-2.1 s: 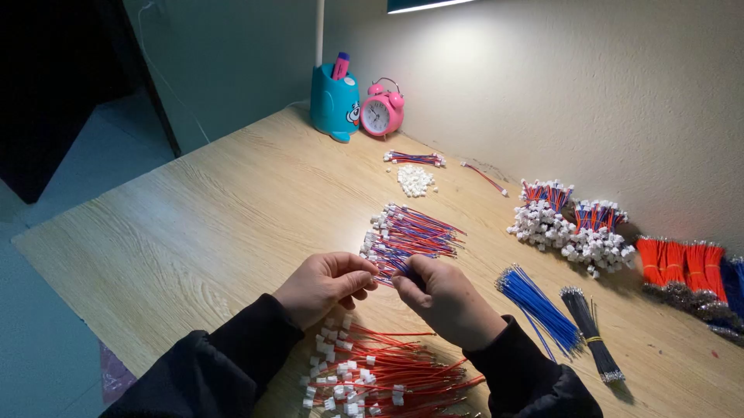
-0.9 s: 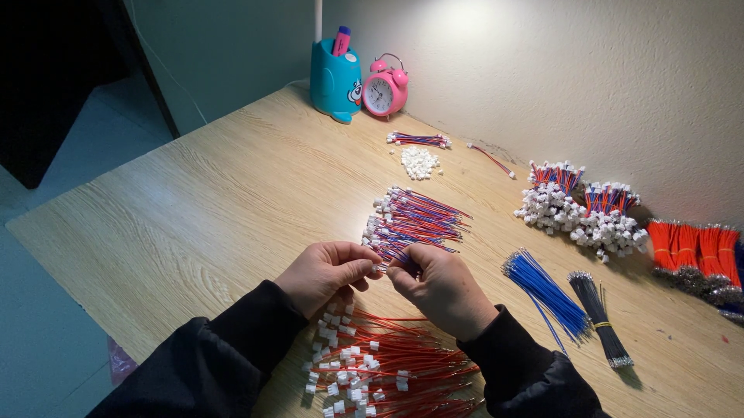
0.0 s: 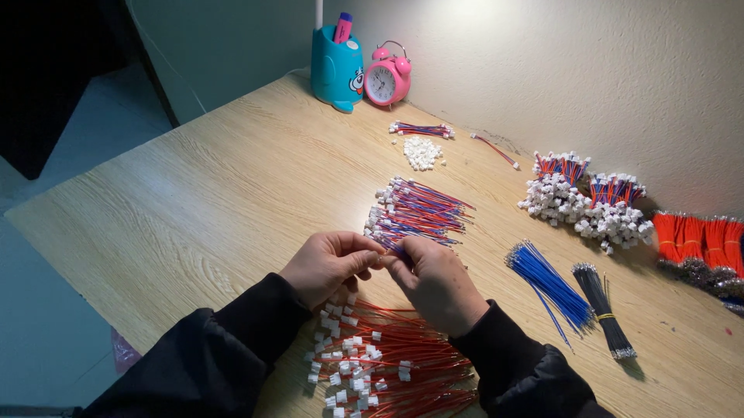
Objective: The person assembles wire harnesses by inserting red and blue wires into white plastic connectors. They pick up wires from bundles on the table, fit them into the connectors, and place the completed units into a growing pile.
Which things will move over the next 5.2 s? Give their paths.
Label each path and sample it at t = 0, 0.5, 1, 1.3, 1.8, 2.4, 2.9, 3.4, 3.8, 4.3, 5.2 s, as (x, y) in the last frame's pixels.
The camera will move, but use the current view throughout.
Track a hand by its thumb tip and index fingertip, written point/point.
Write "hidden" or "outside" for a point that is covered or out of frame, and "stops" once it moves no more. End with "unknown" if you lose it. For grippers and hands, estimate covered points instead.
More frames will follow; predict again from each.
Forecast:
red wire with white connector: hidden hidden (373, 296) (378, 295) (380, 266) (382, 265) (381, 261) stops
small bunch of blue wires: (399, 250) (403, 230) (394, 258) (391, 259) (393, 253) (395, 250) (399, 247) (400, 251) (401, 251) (400, 255) (391, 263)
left hand: (378, 257)/(384, 253) (366, 268)/(368, 251) (359, 293)/(358, 283) (365, 286)/(369, 281) (369, 258)/(379, 250) (381, 258)/(380, 252) (377, 253)/(379, 249) (370, 251)/(373, 244) (371, 252)/(374, 245) (376, 253)/(376, 245) (361, 304)/(358, 295)
right hand: (392, 259)/(393, 260) (408, 241)/(401, 234) (396, 264)/(393, 269) (393, 268)/(391, 271) (391, 263)/(388, 266) (388, 263)/(388, 259) (385, 258)/(387, 253) (394, 261)/(390, 262) (396, 259)/(391, 259) (392, 261)/(388, 264) (392, 276)/(389, 273)

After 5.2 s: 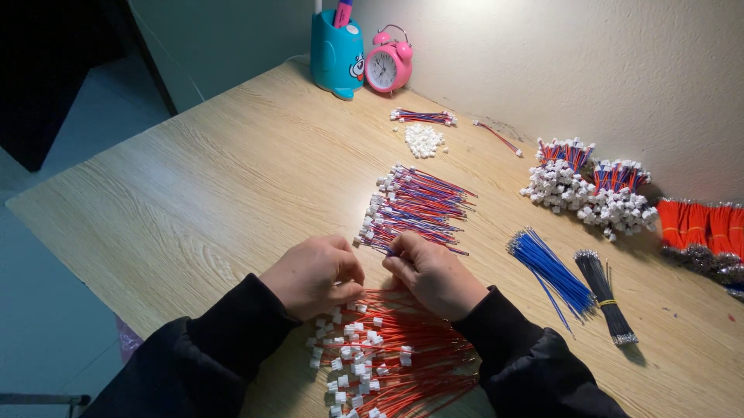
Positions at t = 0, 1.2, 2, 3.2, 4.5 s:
red wire with white connector: (374, 290) (386, 251) (384, 250) (384, 254) hidden
small bunch of blue wires: (392, 251) (412, 240) (408, 241) (380, 278) (394, 249)
left hand: (362, 291)/(359, 283) (371, 246)/(375, 240) (374, 246)/(379, 241) (356, 252)/(366, 246) (377, 255)/(385, 249)
right hand: (393, 263)/(390, 261) (401, 247)/(397, 247) (396, 252)/(396, 251) (378, 299)/(387, 291) (397, 256)/(396, 258)

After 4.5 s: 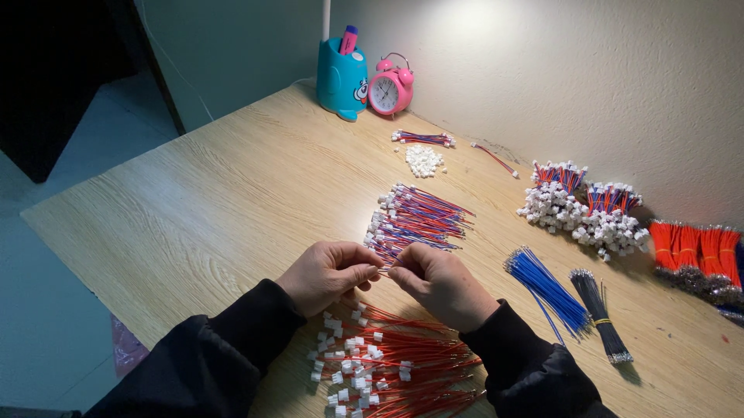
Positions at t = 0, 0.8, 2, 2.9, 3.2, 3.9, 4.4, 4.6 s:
small bunch of blue wires: (394, 264) (394, 261) (394, 261) (381, 294) (393, 272) (390, 265) stops
left hand: (377, 270)/(385, 264) (374, 266)/(380, 262) (374, 263)/(379, 259) (360, 255)/(371, 247) (369, 267)/(377, 262) (373, 267)/(377, 260) (369, 260)/(374, 257) (369, 262)/(375, 257)
right hand: (397, 271)/(396, 273) (393, 266)/(395, 275) (394, 264)/(394, 274) (386, 305)/(393, 301) (399, 283)/(404, 284) (395, 266)/(393, 269) (393, 270)/(390, 274) (392, 269)/(389, 275)

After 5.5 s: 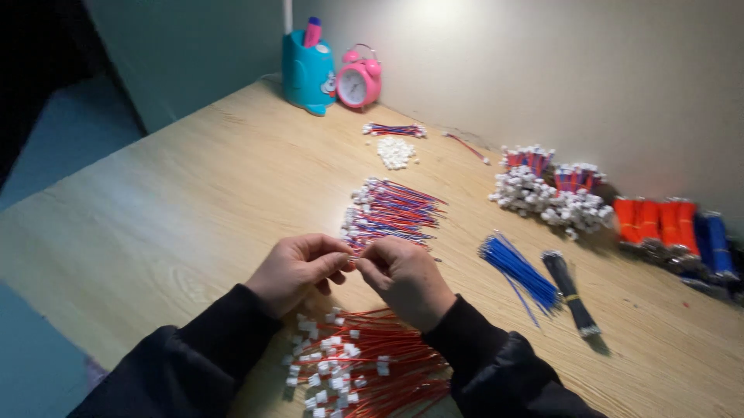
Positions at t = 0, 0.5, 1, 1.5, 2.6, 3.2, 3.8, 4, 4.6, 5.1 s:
red wire with white connector: (353, 258) (384, 269) (382, 257) (379, 258) (379, 247) (379, 247) (379, 247) (379, 247) hidden hidden
small bunch of blue wires: hidden hidden (494, 278) (499, 282) (495, 292) (480, 285) (508, 254) (472, 258) (409, 255) (387, 265)
left hand: (347, 258)/(350, 251) (359, 268)/(362, 244) (357, 253)/(360, 237) (342, 247)/(351, 237) (344, 247)/(353, 238) (345, 249)/(354, 241) (358, 239)/(360, 222) (359, 232)/(360, 214) (337, 284)/(342, 270) (348, 319)/(345, 311)
right hand: (358, 261)/(360, 267) (494, 279)/(510, 263) (498, 295)/(506, 275) (515, 275)/(504, 259) (522, 282)/(505, 272) (488, 292)/(498, 296) (515, 256)/(507, 253) (472, 262)/(462, 258) (409, 262)/(399, 262) (384, 267)/(378, 278)

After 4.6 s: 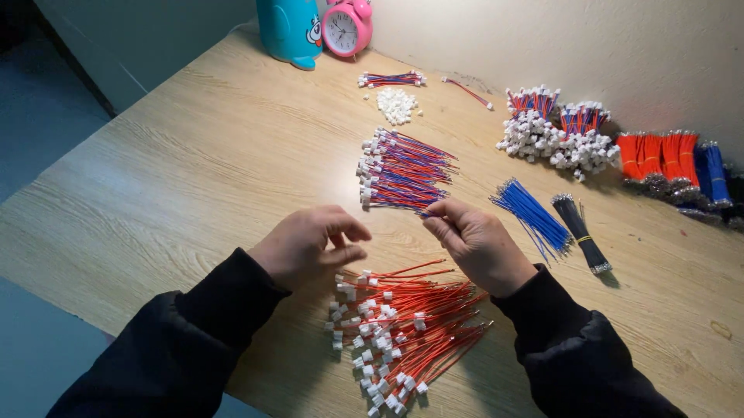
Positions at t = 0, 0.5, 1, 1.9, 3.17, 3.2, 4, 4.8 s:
red wire with white connector: hidden (386, 283) (400, 202) (391, 197) stops
small bunch of blue wires: (431, 215) (410, 227) (421, 193) (401, 188) (407, 183) stops
left hand: (363, 251)/(365, 236) (374, 282)/(371, 274) (389, 197)/(394, 189) (390, 190)/(389, 186) (388, 190)/(390, 191) (388, 190)/(390, 191) (379, 184)/(387, 188) (383, 185)/(388, 190)
right hand: (432, 222)/(422, 222) (408, 229)/(402, 241) (411, 203)/(421, 212) (401, 193)/(399, 196) (395, 192)/(396, 191) (396, 193)/(397, 193) (404, 196)/(402, 194) (402, 200)/(401, 198)

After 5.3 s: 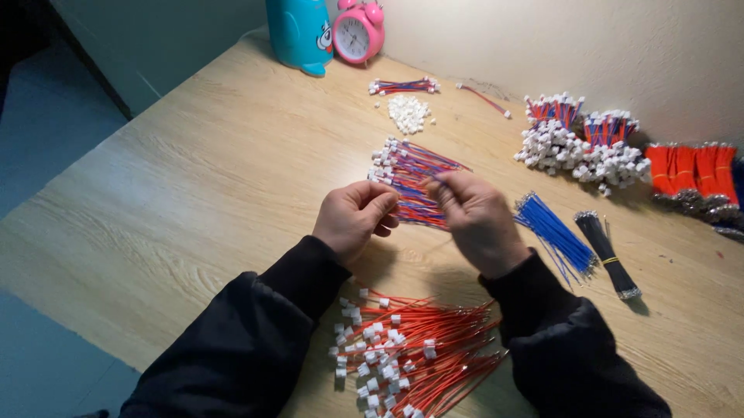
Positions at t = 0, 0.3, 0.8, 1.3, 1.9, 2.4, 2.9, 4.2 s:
red wire with white connector: (413, 219) (415, 229) (395, 228) hidden hidden hidden hidden hidden
red wire with white connector: hidden hidden (397, 292) (399, 241) (398, 230) stops
small bunch of blue wires: (437, 180) (454, 179) (411, 229) (416, 223) (422, 220) stops
left hand: (395, 195)/(396, 195) (378, 222)/(380, 194) (370, 297)/(369, 291) (384, 236)/(389, 229) (394, 224)/(398, 223) (394, 223)/(400, 220) (387, 222)/(395, 217) (393, 225)/(399, 221)
right hand: (436, 180)/(423, 188) (453, 188)/(440, 189) (406, 233)/(404, 237) (414, 231)/(411, 236) (413, 229)/(411, 231) (413, 230)/(413, 228) (413, 228)/(413, 229) (415, 231)/(418, 233)

